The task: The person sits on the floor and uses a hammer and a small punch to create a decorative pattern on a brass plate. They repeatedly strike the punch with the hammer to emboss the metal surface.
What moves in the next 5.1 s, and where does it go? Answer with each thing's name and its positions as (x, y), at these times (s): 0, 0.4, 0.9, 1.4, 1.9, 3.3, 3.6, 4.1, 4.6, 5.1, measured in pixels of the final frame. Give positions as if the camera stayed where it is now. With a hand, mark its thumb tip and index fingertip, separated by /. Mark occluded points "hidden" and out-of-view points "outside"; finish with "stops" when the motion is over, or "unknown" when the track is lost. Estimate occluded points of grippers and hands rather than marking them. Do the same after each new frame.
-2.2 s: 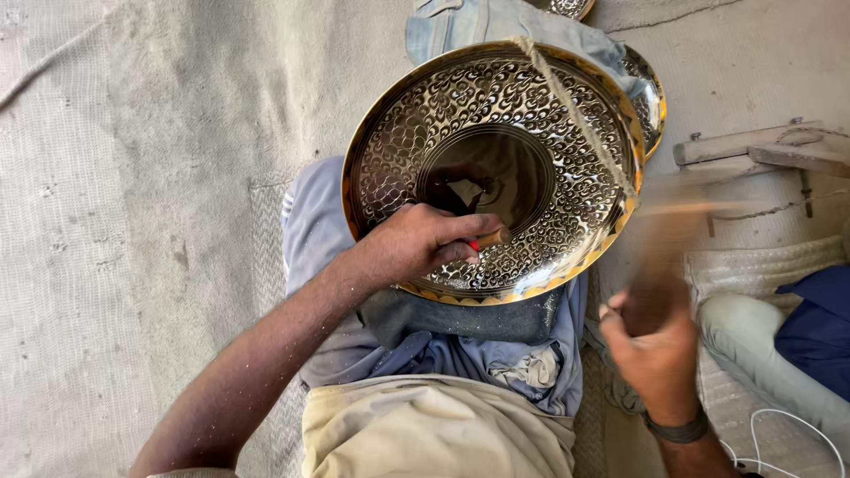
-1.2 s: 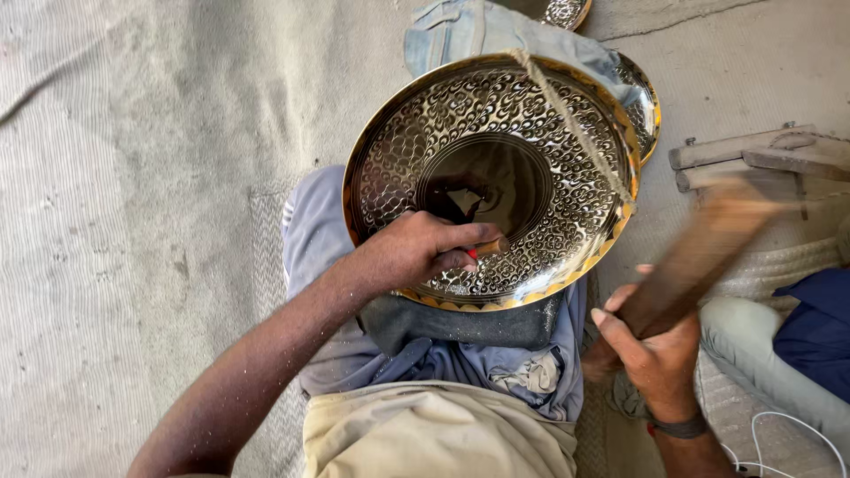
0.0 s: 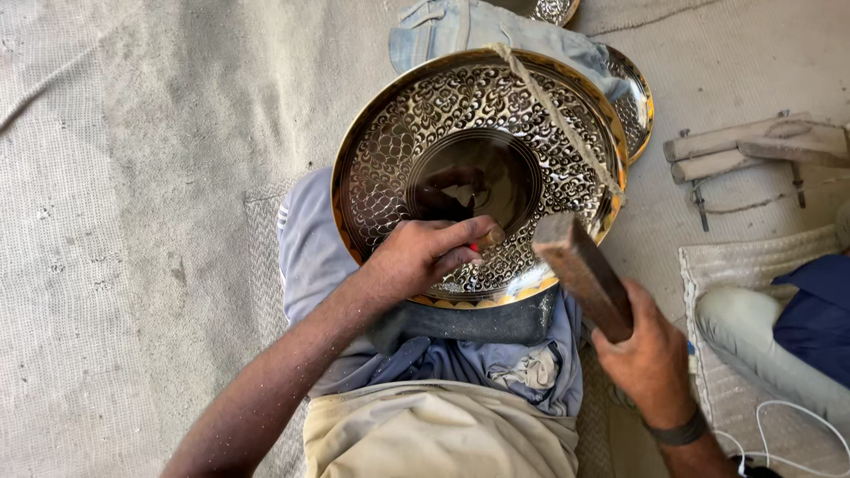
wooden stick hammer: (588, 279) (597, 249) (675, 252) (673, 258) (671, 259) (645, 265) (587, 281) (584, 276) (622, 272) (623, 226)
small punch with red band: (483, 242) (484, 242) (485, 243) (484, 244) (486, 247) (487, 252) (489, 253) (488, 251) (489, 255) (410, 201)
left hand: (477, 263)/(491, 219) (479, 262)/(491, 219) (480, 262)/(494, 221) (480, 262)/(498, 223) (477, 264)/(499, 225) (478, 271)/(496, 231) (479, 270)/(500, 232) (477, 270)/(501, 236) (475, 272)/(502, 239) (430, 225)/(425, 197)
right hand: (597, 326)/(628, 276) (617, 296)/(635, 255) (619, 296)/(646, 275) (618, 295)/(639, 274) (610, 296)/(631, 286) (611, 307)/(638, 267) (614, 324)/(627, 272) (605, 326)/(628, 270) (608, 316)/(642, 269) (563, 266)/(619, 233)

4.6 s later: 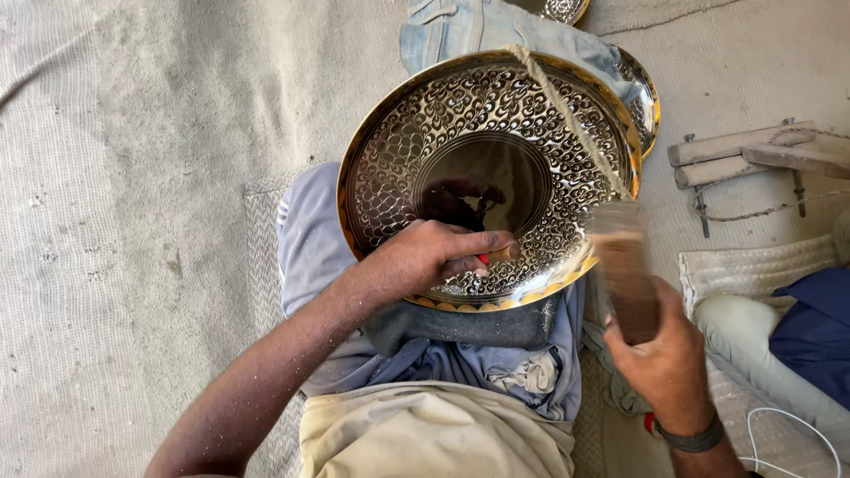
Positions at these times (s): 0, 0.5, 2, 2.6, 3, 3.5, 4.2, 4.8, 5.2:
wooden stick hammer: (627, 276) (629, 231) (698, 256) (629, 266) (604, 268) (636, 282) (701, 277) (672, 283) (658, 284)
small punch with red band: (494, 256) (417, 201) (508, 232) (507, 237) (506, 241) (505, 230) (526, 243) stops
left hand: (480, 273)/(508, 241) (437, 226)/(433, 197) (501, 255)/(518, 214) (498, 256)/(517, 215) (497, 258)/(519, 218) (509, 255)/(523, 207) (517, 265)/(545, 225) (513, 264)/(547, 227) (510, 263)/(544, 228)
right hand: (612, 320)/(648, 273) (568, 269)/(625, 237) (639, 298)/(676, 269) (629, 311)/(662, 266) (630, 324)/(651, 275) (613, 334)/(648, 292) (635, 318)/(672, 292) (629, 321)/(669, 288) (623, 325)/(661, 288)

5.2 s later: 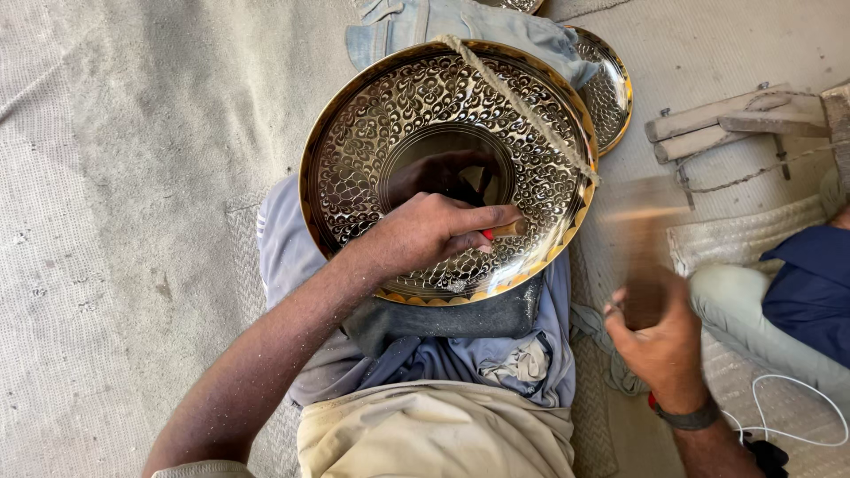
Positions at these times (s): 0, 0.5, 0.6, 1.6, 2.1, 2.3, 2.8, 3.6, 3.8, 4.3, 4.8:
wooden stick hammer: (644, 259) (650, 273) (585, 276) (590, 246) (566, 248) (570, 250) (567, 250) (690, 230) (623, 243) (581, 265) (630, 251)
small punch with red band: (499, 231) (498, 237) (498, 236) (462, 238) (461, 238) (464, 235) (462, 241) stops
left hand: (489, 251)/(518, 213) (488, 254)/(520, 219) (487, 254)/(519, 218) (456, 254)/(465, 210) (458, 255)/(466, 214) (457, 257)/(467, 216) (460, 259)/(471, 216) (460, 262)/(475, 220) (461, 264)/(477, 221) stops
right hand: (614, 304)/(647, 263) (610, 320)/(644, 278) (604, 332)/(632, 283) (607, 298)/(620, 236) (609, 306)/(614, 247) (610, 302)/(616, 245) (610, 304)/(614, 249) (606, 295)/(626, 263) (603, 297)/(623, 249) (603, 315)/(619, 259) (595, 302)/(626, 257)

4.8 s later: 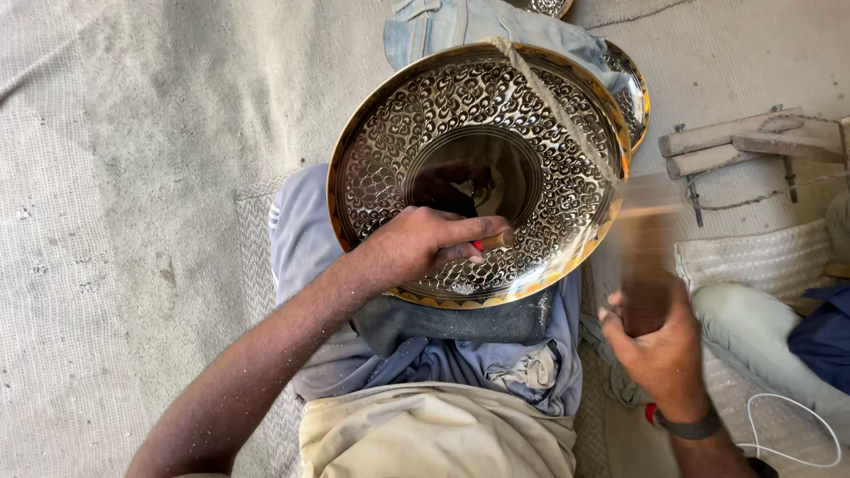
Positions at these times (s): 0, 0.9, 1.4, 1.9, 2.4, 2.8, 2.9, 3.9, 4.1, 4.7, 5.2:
wooden stick hammer: (647, 263) (603, 278) (635, 275) (590, 284) (561, 288) (671, 290) (559, 286) (563, 275) (682, 275) (640, 266) (614, 267)
small punch with red band: (489, 243) (488, 245) (485, 244) (486, 244) (483, 250) (488, 248) (484, 252) (482, 245) (479, 239) (473, 243) (490, 269)
left hand: (479, 260)/(505, 224) (478, 259)/(502, 227) (471, 260)/(501, 231) (472, 261)/(500, 231) (473, 263)/(507, 233) (473, 265)/(504, 235) (474, 266)/(502, 235) (470, 261)/(496, 227) (464, 260)/(488, 226) (460, 259)/(485, 231) (478, 287)/(503, 252)
right hand: (608, 310)/(642, 268) (595, 313)/(628, 269) (602, 317)/(633, 280) (591, 326)/(618, 289) (587, 339)/(606, 294) (593, 327)/(624, 304) (573, 341)/(594, 294) (584, 334)/(608, 284) (601, 311)/(626, 289) (595, 309)/(613, 294) (563, 273)/(587, 237)

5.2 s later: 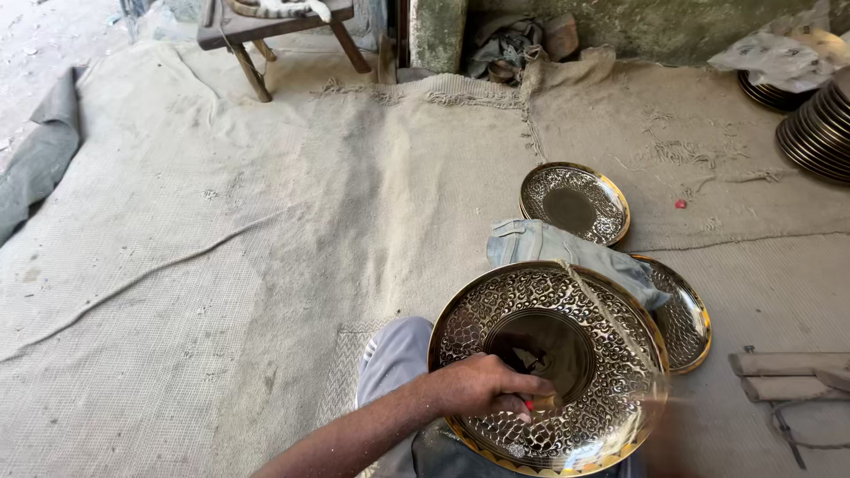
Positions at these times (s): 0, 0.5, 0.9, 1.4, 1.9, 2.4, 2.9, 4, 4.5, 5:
wooden stick hammer: (664, 438) (608, 433) (671, 448) (622, 452) (719, 449) (613, 442) (612, 434) (592, 395) (617, 389) (647, 345)
small punch with red band: (539, 404) (529, 380) (529, 382) (529, 386) (527, 381) (523, 380) (528, 381) (503, 364) (501, 368) (504, 362)
left hand: (526, 418)/(552, 390) (517, 391)/(544, 374) (516, 391)/(546, 371) (510, 386)/(546, 371) (513, 392)/(539, 367) (512, 389)/(537, 364) (515, 393)/(541, 368) (505, 378)/(504, 353) stops
right hand: (612, 434)/(635, 401) outside/(645, 444) outside/(668, 450) outside/(661, 457) outside/(675, 452) outside/(656, 451) outside/(659, 446) (632, 457)/(637, 390) (657, 431)/(638, 361) (645, 409)/(660, 351)

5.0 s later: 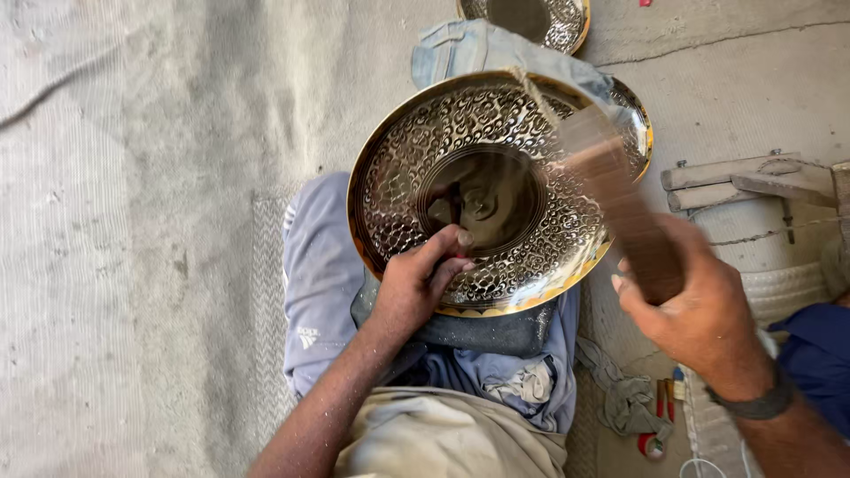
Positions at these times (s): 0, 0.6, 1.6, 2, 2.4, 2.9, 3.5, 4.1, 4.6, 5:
wooden stick hammer: (627, 212) (659, 208) (591, 256) (582, 269) (573, 276) (594, 290) (585, 281) (581, 235) (562, 271) (660, 263)
small punch with red band: (461, 248) (464, 248) (462, 255) (463, 262) (466, 262) (466, 261) (468, 255) (459, 258) (457, 267) (316, 227)
left hand: (465, 265)/(463, 233) (466, 270)/(464, 239) (464, 271)/(463, 241) (467, 275)/(465, 239) (464, 274)/(466, 237) (466, 274)/(468, 238) (468, 276)/(467, 240) (465, 278)/(458, 244) (459, 280)/(454, 248) (348, 238)/(323, 219)
right hand: (618, 282)/(643, 218) (620, 278)/(647, 233) (624, 321)/(637, 252) (623, 310)/(614, 251) (614, 320)/(614, 255) (629, 322)/(618, 260) (623, 322)/(630, 253) (618, 296)/(620, 235) (605, 318)/(595, 246) (612, 291)/(651, 274)

